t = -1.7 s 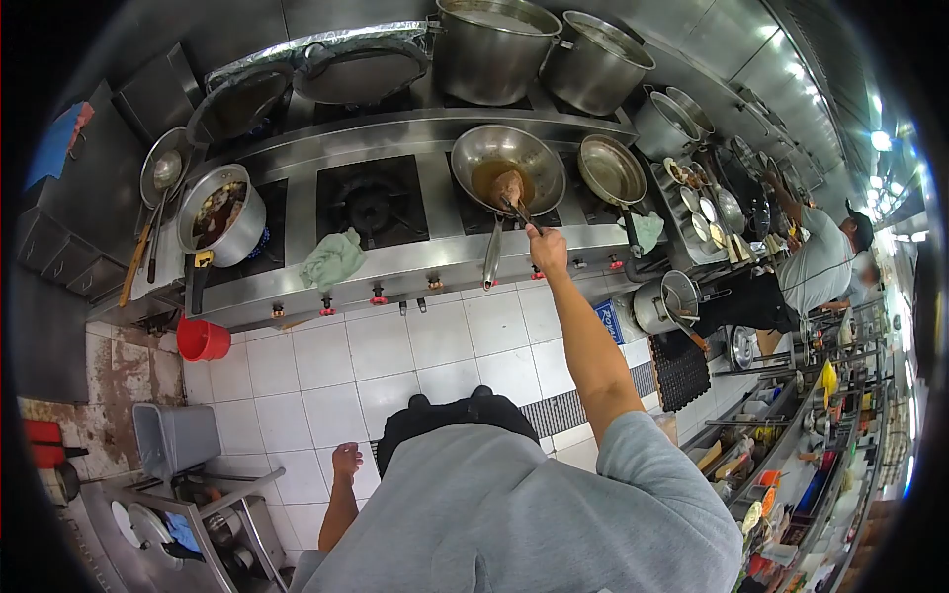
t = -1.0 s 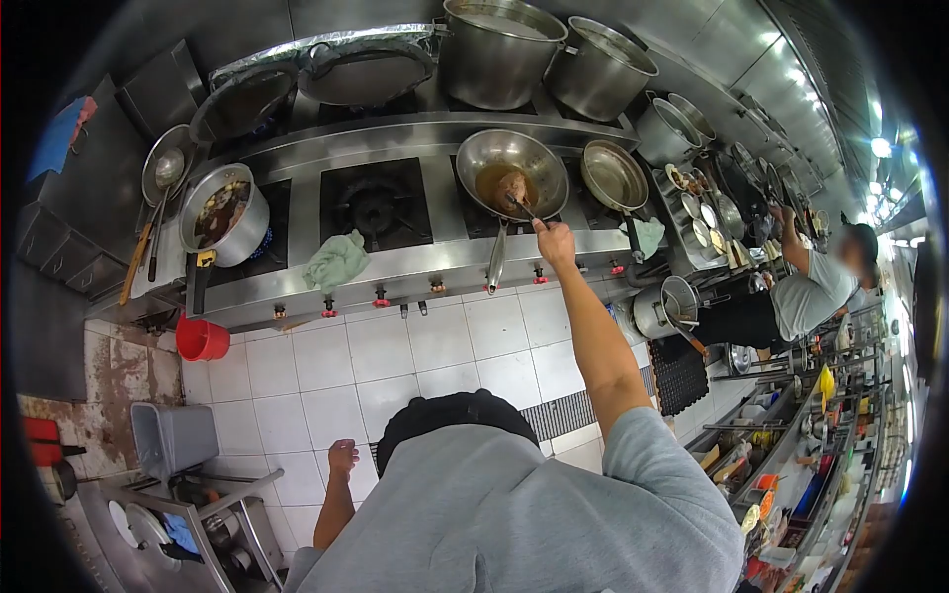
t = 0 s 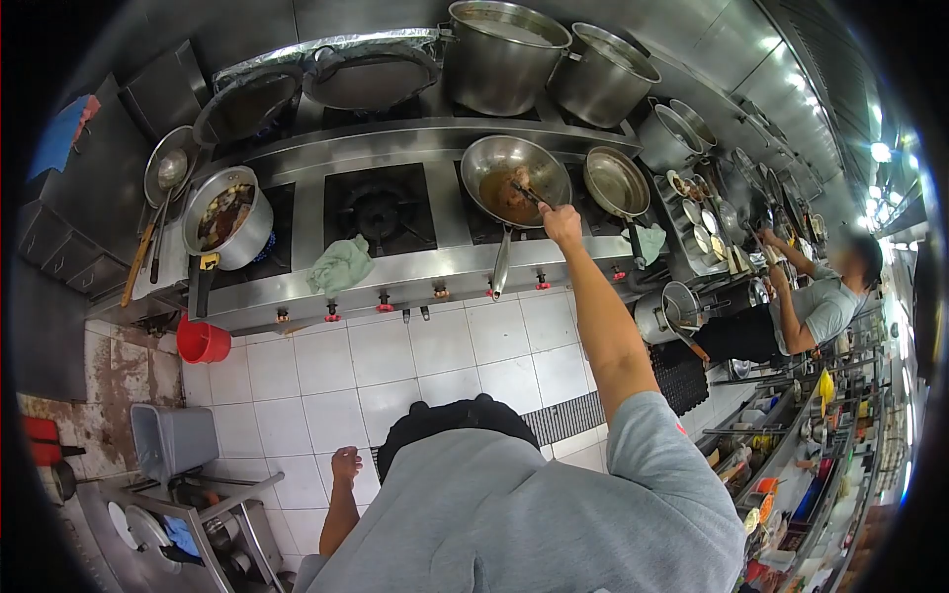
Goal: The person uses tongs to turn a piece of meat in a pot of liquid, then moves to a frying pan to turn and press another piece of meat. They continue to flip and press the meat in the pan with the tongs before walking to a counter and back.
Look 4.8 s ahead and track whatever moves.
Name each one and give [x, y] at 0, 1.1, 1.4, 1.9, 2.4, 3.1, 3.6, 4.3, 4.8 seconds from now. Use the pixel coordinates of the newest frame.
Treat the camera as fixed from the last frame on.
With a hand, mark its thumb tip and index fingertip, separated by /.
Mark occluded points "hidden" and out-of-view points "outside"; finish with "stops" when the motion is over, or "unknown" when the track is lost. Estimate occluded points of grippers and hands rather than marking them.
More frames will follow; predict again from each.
metal tongs: [532, 197] [531, 202] [529, 204] [530, 204] [528, 204] [529, 209] [527, 224] stops
right hand: [541, 202]/[552, 213] [540, 211]/[552, 222] [539, 212]/[552, 223] [538, 214]/[551, 224] [537, 213]/[549, 225] [537, 219]/[549, 230] [536, 232]/[548, 241] stops

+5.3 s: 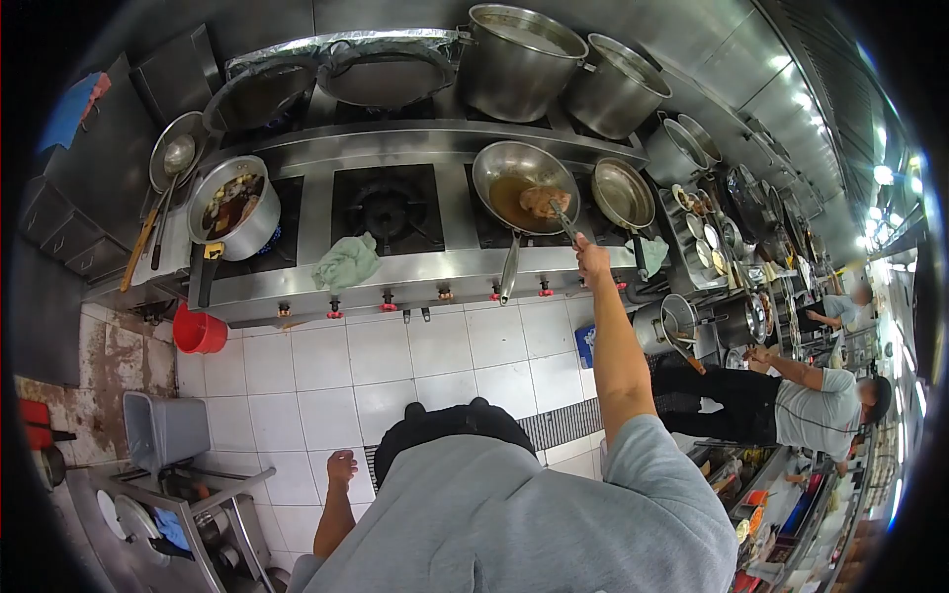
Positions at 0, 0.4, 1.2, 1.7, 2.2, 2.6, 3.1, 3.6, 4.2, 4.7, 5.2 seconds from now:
metal tongs: [565, 221] [581, 214] [584, 211] [553, 203] [532, 206] stops
piece of browned meat: [544, 200] [555, 195] [556, 195] [530, 195] [521, 196] [521, 200] [526, 194] stops
left hand: [351, 452]/[350, 452] [362, 441]/[361, 441] [367, 449]/[367, 449] [364, 448]/[365, 448] [368, 455]/[370, 459] [364, 449]/[364, 449] stops
right hand: [577, 233]/[575, 247] [593, 224]/[589, 237] [600, 218]/[598, 222] [565, 209]/[570, 224] [546, 212]/[561, 223] stops

